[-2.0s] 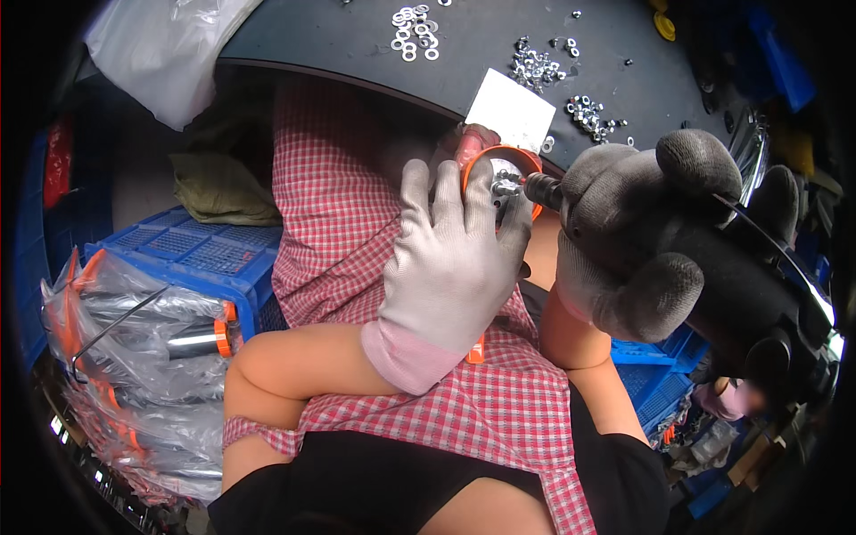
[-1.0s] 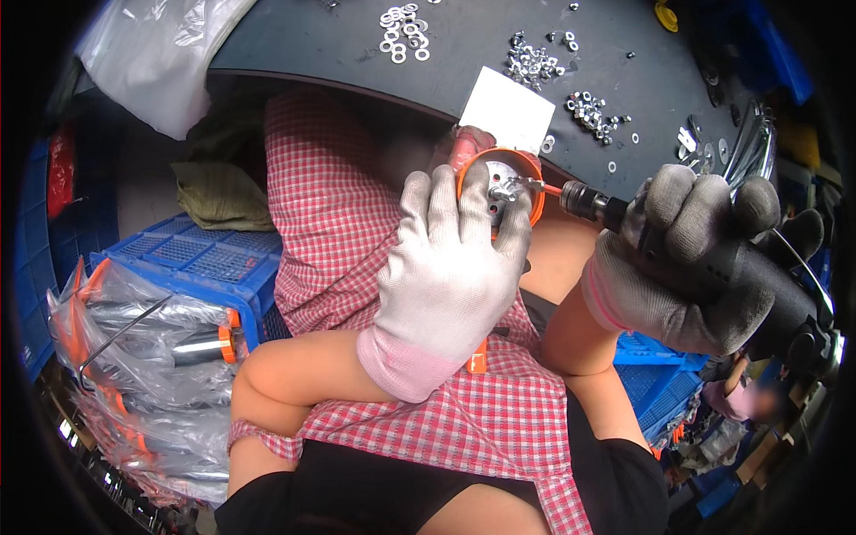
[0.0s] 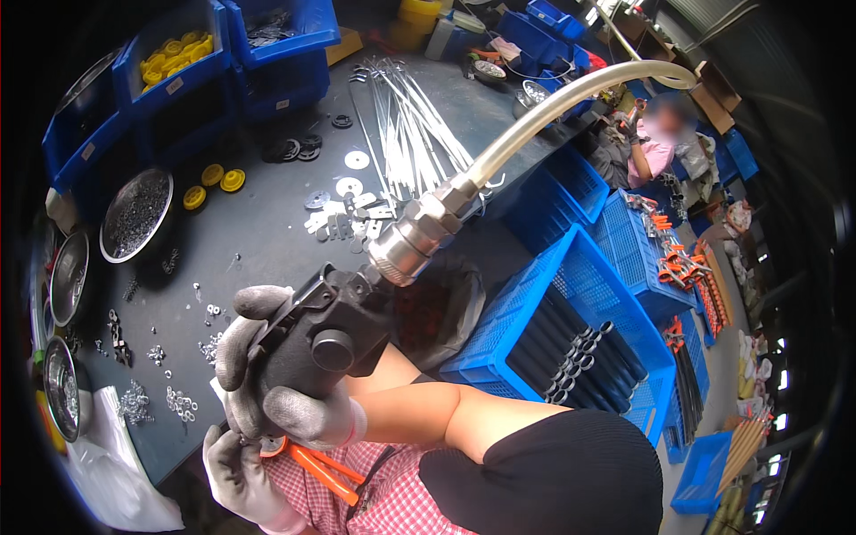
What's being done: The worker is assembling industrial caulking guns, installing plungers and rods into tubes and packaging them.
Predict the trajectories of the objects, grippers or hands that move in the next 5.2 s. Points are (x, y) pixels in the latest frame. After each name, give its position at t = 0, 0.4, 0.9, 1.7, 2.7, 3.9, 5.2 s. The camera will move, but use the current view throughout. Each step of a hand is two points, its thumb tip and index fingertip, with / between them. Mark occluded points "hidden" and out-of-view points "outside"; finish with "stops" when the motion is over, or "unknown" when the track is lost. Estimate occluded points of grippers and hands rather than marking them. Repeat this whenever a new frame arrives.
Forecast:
black pneumatic screwdriver: (314, 345) (321, 330) (299, 361) (305, 354) (232, 413) (252, 372) (301, 360)
orange caulking gun handle with rod: (278, 445) (268, 425) (266, 438) (285, 410) (291, 398) (285, 412) (264, 457)
left hand: (246, 442)/(225, 430) (266, 417)/(228, 406) (285, 433)/(227, 405) (354, 459)/(287, 417) (355, 438)/(294, 408) (319, 439)/(287, 422) (223, 421)/(233, 406)
right hand: (269, 407)/(246, 277) (375, 298)/(284, 265) (340, 337)/(259, 304) (325, 343)/(271, 296) (261, 426)/(196, 387) (277, 384)/(194, 290) (354, 340)/(265, 289)

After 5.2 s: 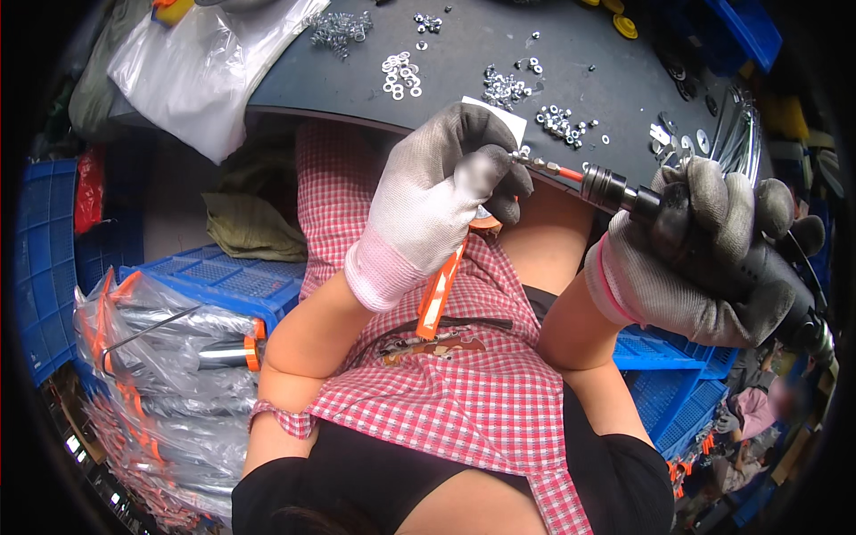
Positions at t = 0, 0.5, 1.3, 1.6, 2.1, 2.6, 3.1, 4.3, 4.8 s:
black pneumatic screwdriver: (702, 247) (652, 247) (640, 249) (653, 250) (648, 251) (634, 233) (511, 249) (610, 89) (614, 107)
orange caulking gun handle with rod: (475, 221) (483, 194) (477, 199) (478, 199) (476, 205) (476, 195) (477, 193) (485, 192) (485, 192)
left hand: (514, 147)/(508, 147) (502, 249)/(492, 129) (491, 224)/(487, 162) (494, 203)/(491, 176) (495, 212)/(491, 181) (506, 230)/(495, 155) (506, 230)/(495, 116) (407, 103)/(391, 91) (399, 121)/(390, 114)
right hand: (786, 325)/(786, 213) (705, 275)/(702, 183) (728, 311)/(698, 181) (740, 307)/(723, 199) (741, 313)/(726, 206) (720, 263)/(687, 170) (580, 237)/(604, 110) (602, 109)/(627, 89) (612, 30)/(628, 15)

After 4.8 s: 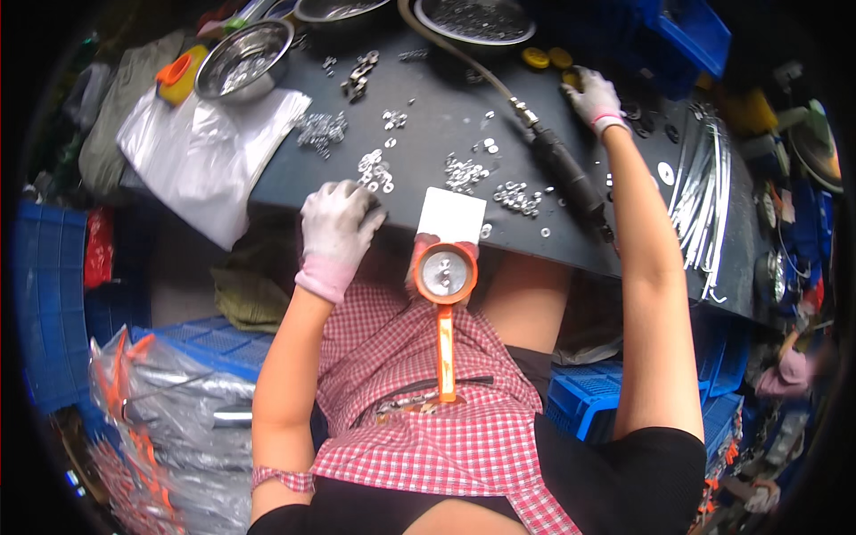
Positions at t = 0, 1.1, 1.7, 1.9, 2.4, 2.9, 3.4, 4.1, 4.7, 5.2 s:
orange caulking gun handle with rod: (445, 274) (445, 274) (449, 288) (448, 286) (446, 290) (448, 288) (444, 287) (582, 374) (732, 422) (713, 401)
yellow plunger disc: (572, 79) (471, 257) (448, 273) (446, 271) (435, 274) (439, 272) (438, 274) (564, 465) (708, 454) (770, 433)
small steel nut: hidden hidden (534, 209) (511, 222) (486, 244) (458, 268) (456, 265) hidden hidden hidden
left hand: (377, 212)/(369, 206) (436, 308)/(422, 251) (439, 290)/(449, 250) (452, 299)/(455, 244) (465, 299)/(454, 242) (468, 303)/(445, 214) (469, 301)/(444, 221) (599, 406)/(588, 383) (448, 438)/(434, 445) (512, 443)/(474, 445)
right hand: (566, 84)/(579, 65) (463, 307)/(483, 236) (538, 213)/(547, 206) (514, 232)/(520, 222) (469, 289)/(463, 270) (459, 298)/(467, 257) (471, 288)/(471, 252) (490, 366)/(528, 329) (700, 357)/(733, 362) (664, 374)/(692, 374)

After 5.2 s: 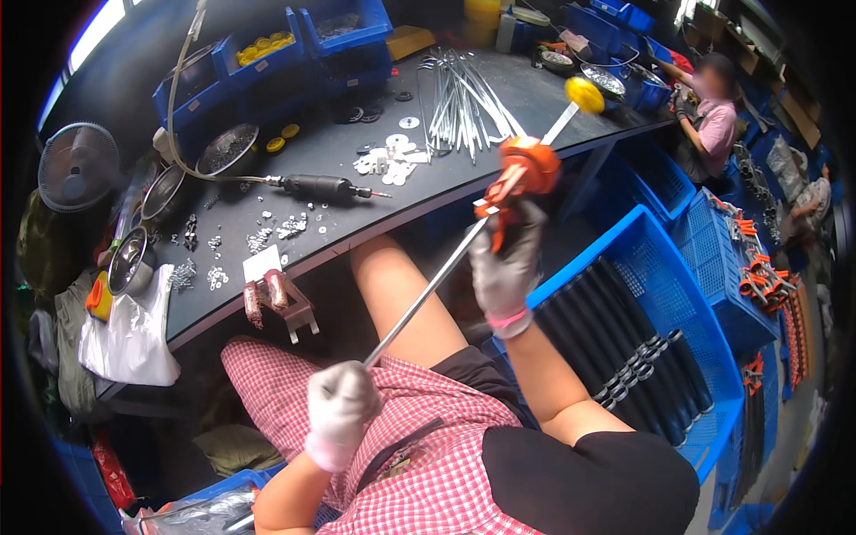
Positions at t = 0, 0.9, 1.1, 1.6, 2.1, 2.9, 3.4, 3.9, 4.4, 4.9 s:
orange caulking gun handle with rod: (522, 174) (461, 331) (463, 329) (354, 348) (367, 344) (388, 344) (394, 323) (279, 312) (192, 445) (259, 394)
yellow plunger disc: (584, 94) (682, 252) (649, 302) (538, 187) (561, 222) hidden hidden hidden hidden hidden
dark metal barrel tube: hidden hidden hidden (598, 469) (683, 342) (587, 222) (533, 254) (330, 227) (136, 314) (392, 306)
left hand: (355, 369)/(353, 402) (326, 344)/(336, 363) (372, 351)/(363, 317) (372, 360)/(348, 327) (377, 359)/(366, 322) (408, 365)/(391, 316) (424, 343)/(412, 275) (308, 309)/(276, 267) (205, 420)/(171, 411) (281, 405)/(260, 360)
right hand: (484, 221)/(511, 193) (704, 230)/(670, 233) (648, 272)/(631, 301) (581, 475)/(593, 453) (739, 342)/(722, 327) (690, 175)/(655, 155) (540, 284)/(516, 212) (463, 273)/(463, 262) (479, 279)/(481, 275) (492, 214)/(470, 234)

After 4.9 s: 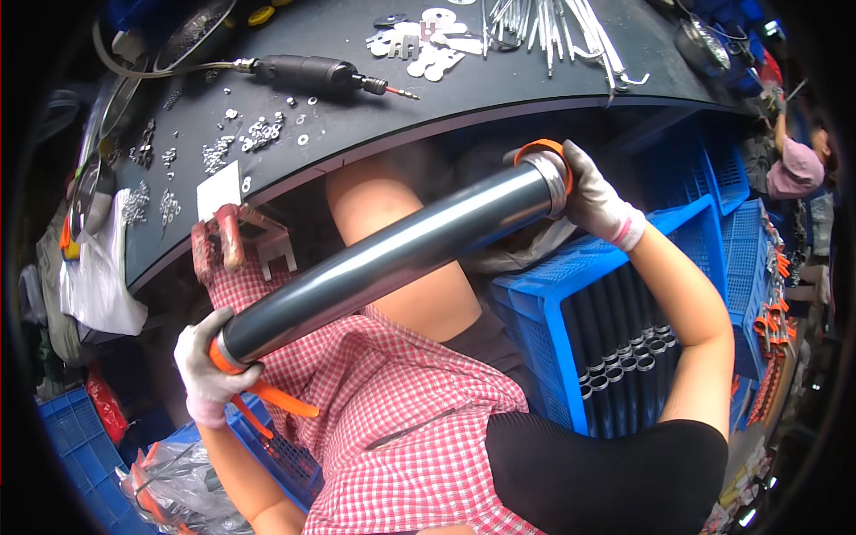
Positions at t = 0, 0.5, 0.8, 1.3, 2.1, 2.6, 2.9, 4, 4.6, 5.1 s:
orange caulking gun handle with rod: (225, 358) (215, 370) (222, 367) (220, 362) (233, 362) (223, 373) (231, 361) (238, 326) (128, 166) (86, 212)
dark metal barrel tube: (395, 261) (425, 332) (438, 334) (416, 328) (434, 338) (384, 322) (363, 337) (362, 340) (231, 248) (176, 267)
orange end cap: (546, 163) (649, 300) (663, 303) (613, 275) (633, 323) (614, 248) (644, 275) hidden hidden (288, 427)
left hand: (251, 367)/(223, 316) (242, 390)/(232, 333) (251, 389)/(240, 333) (245, 385)/(239, 334) (257, 392)/(258, 331) (255, 388)/(248, 327) (257, 388)/(242, 324) (152, 301)/(181, 290) (119, 285)/(116, 283) (118, 270)/(109, 270)
right hand: (562, 152)/(520, 166) (638, 385)/(624, 216) (664, 369)/(637, 230) (622, 334)/(592, 219) (611, 378)/(611, 225) (598, 286)/(579, 213) (621, 339)/(601, 220) (395, 392)/(361, 320) (244, 322)/(241, 229) (177, 311)/(175, 235)

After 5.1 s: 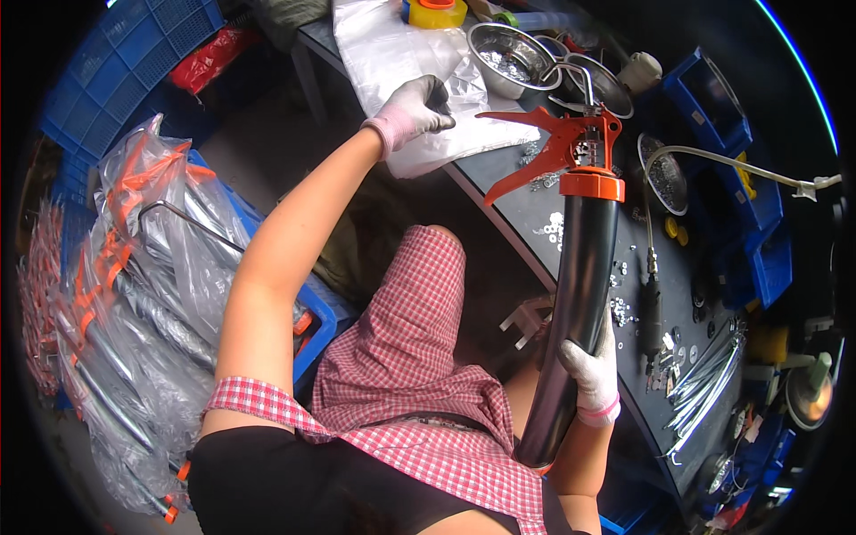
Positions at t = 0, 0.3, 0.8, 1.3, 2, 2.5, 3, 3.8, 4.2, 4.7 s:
orange caulking gun handle with rod: (584, 150) (531, 131) (532, 155) (535, 142) (488, 67) (428, 43) (328, 47) (332, 192) (467, 149) (187, 181)
dark metal barrel tube: (575, 321) (551, 295) (540, 313) (555, 300) (569, 204) (502, 184) (391, 345) (390, 411) (437, 338) (321, 335)
orange end cap: (534, 468) (541, 444) (525, 453) (541, 449) (605, 357) (547, 304) (433, 478) hidden hidden hidden
clear plastic bag: (421, 100) (424, 100) (423, 96) (425, 93) (421, 88) (398, 77) (393, 151) (476, 292) (490, 311) (282, 280)
left hand: (450, 120)/(444, 103) (457, 114)/(450, 99) (421, 31)/(421, 28) (422, 62)/(427, 18) (417, 43)/(423, 4) (453, 90)/(491, 80) (351, 244)/(354, 128) (352, 387)/(420, 297) (435, 474)/(470, 431) (366, 415)/(275, 348)
right hand: (560, 347)/(575, 285) (534, 298)/(567, 238) (522, 323)/(551, 269) (535, 313)/(562, 254) (554, 221)/(574, 145) (469, 153)/(494, 104) (398, 330)/(501, 271) (610, 345)/(618, 359) (500, 468)/(500, 441) (375, 422)/(380, 384)

